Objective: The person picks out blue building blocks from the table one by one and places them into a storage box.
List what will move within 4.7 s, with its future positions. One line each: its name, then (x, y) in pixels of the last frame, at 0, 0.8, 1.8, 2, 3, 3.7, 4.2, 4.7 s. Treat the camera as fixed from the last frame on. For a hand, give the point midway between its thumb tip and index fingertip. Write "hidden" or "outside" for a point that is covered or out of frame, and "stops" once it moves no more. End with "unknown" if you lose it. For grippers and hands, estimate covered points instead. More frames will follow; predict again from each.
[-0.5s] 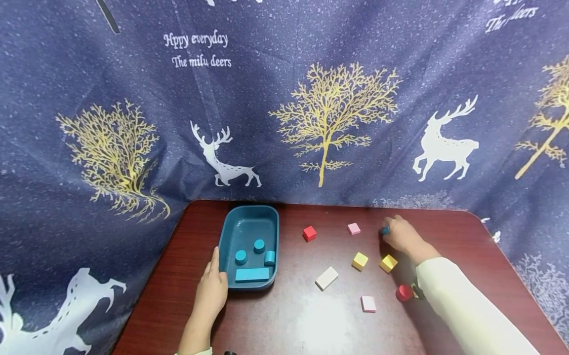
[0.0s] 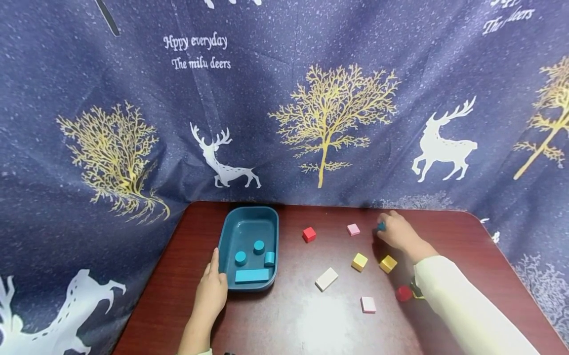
small blue building block: (381, 226) (372, 217) (349, 214) (343, 214) (309, 218) (285, 222) (270, 230) (262, 235)
right hand: (380, 228) (370, 219) (347, 216) (340, 215) (307, 220) (282, 224) (268, 231) (260, 232)

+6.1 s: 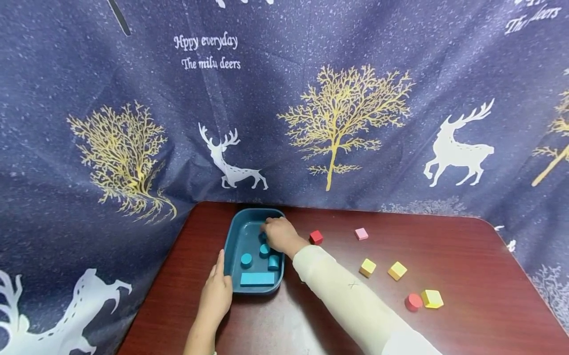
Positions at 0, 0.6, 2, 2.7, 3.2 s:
right hand: (262, 236) (263, 238) (257, 235) (250, 231) (255, 222)

